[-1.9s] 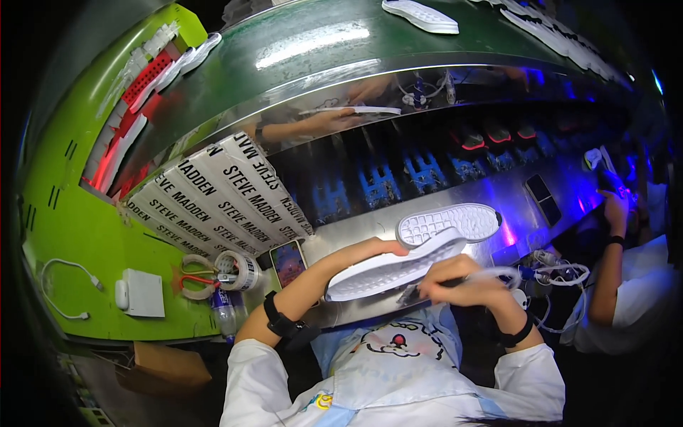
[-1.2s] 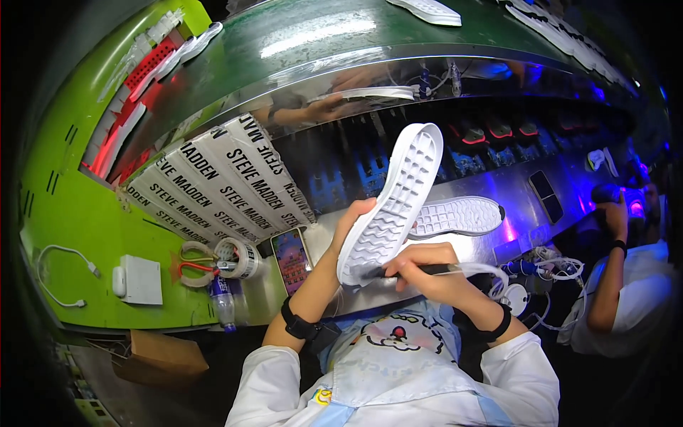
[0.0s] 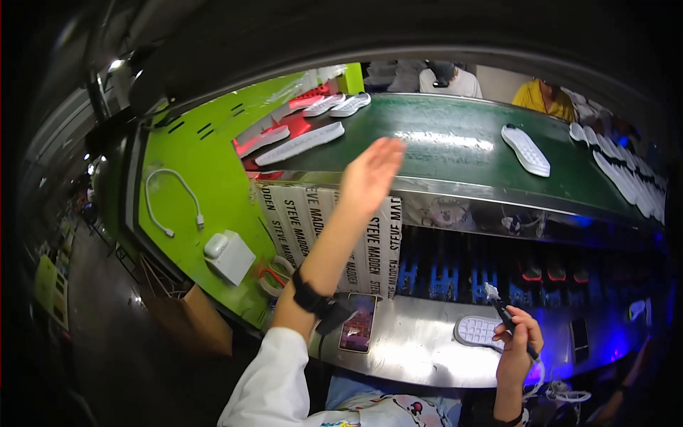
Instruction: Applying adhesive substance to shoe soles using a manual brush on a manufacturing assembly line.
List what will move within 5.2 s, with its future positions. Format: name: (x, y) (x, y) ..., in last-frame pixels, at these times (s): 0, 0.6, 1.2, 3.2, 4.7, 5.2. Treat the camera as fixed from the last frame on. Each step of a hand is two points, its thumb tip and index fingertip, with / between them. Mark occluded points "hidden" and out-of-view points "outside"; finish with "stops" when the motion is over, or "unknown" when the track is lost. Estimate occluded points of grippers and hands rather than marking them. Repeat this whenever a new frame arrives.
white shoe sole: (526, 149) (515, 147) (433, 329) (451, 327) (470, 342) (459, 330)
black glue brush with tube: (510, 320) (536, 346) (467, 341) (484, 353) (469, 366) (527, 338)
left hand: (376, 148)/(384, 140) (504, 146)/(494, 143) (398, 320)/(434, 329) (433, 310)/(455, 320) (472, 330)/(473, 343) (447, 319)/(462, 336)
right hand: (518, 324)/(514, 319) (540, 350)/(538, 341) (459, 340)/(461, 328) (477, 366)/(476, 354) (456, 370)/(449, 369) (519, 334)/(514, 332)

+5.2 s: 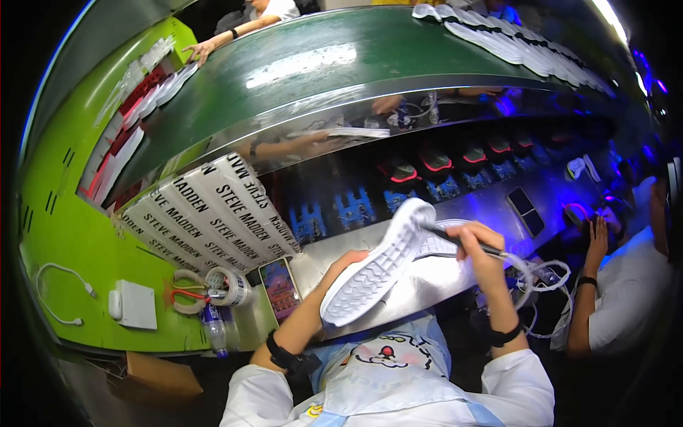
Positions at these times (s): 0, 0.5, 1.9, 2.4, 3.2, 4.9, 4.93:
white shoe sole: (379, 264) (163, 168) (122, 196) stops
black glue brush with tube: (462, 240) (451, 283) (435, 253) stops
left hand: (362, 255)/(389, 264) (208, 179)/(234, 154) (260, 302)/(260, 301) (269, 301)/(278, 292) (259, 303)/(257, 300) (276, 304)/(281, 297) (277, 303)/(282, 296)
right hand: (451, 240)/(444, 239) (486, 287)/(454, 287) (448, 253)/(436, 247) stops

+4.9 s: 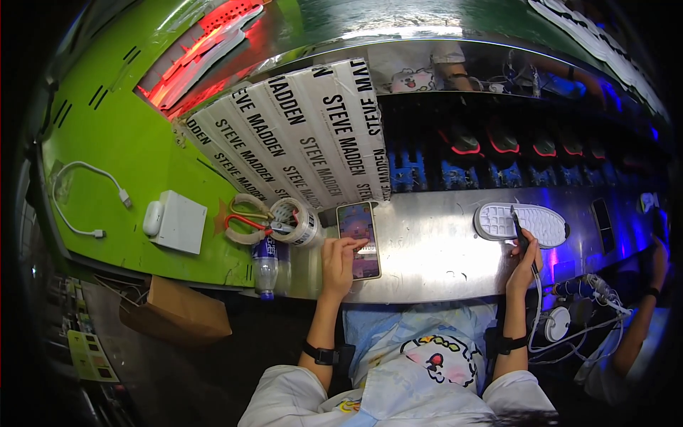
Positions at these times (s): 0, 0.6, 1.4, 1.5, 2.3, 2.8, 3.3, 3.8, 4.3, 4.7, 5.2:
left hand: (351, 249)/(356, 243) (326, 243)/(322, 232) (331, 242)/(339, 238) (328, 244)/(338, 239) (328, 241)/(332, 236) (332, 243)/(338, 236) (335, 243)/(343, 238) (335, 244)/(343, 238) (345, 246)/(352, 239) (338, 246)/(347, 240) (339, 247)/(350, 243)
right hand: (535, 241)/(523, 231) (536, 241)/(523, 231) (534, 240)/(521, 231) (535, 241)/(522, 232) (535, 240)/(523, 230) (520, 243)/(523, 231) stops

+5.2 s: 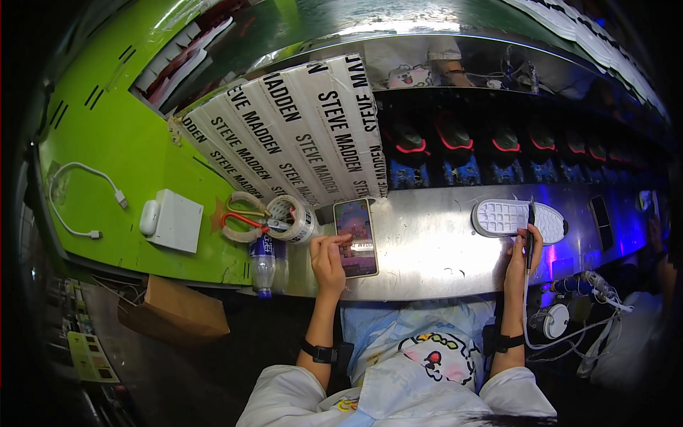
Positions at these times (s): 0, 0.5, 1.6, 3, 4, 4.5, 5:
left hand: (336, 244)/(347, 239) (333, 246)/(343, 246) (325, 243)/(335, 239) (327, 247)/(339, 254) (327, 244)/(341, 243) (339, 248)/(353, 250) (328, 242)/(340, 234)

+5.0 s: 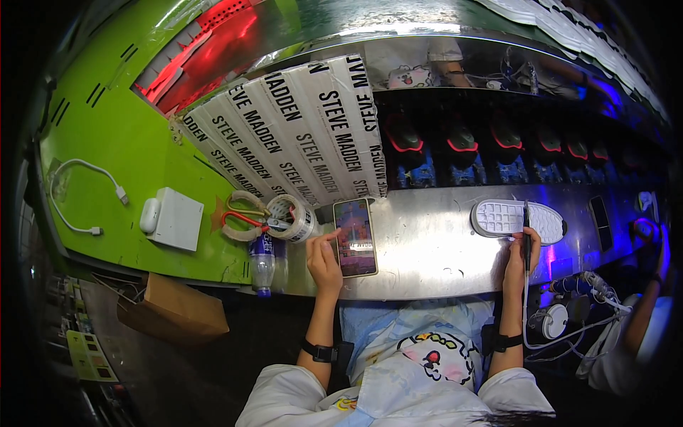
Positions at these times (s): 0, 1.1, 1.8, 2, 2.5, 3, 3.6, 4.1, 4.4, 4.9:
left hand: (326, 241)/(337, 233) (324, 241)/(337, 236) (322, 242)/(337, 242) (322, 243)/(337, 243) (342, 246)/(352, 245) (328, 245)/(345, 244) (322, 242)/(337, 239) (329, 244)/(343, 244) (334, 244)/(348, 246) (323, 241)/(332, 241)

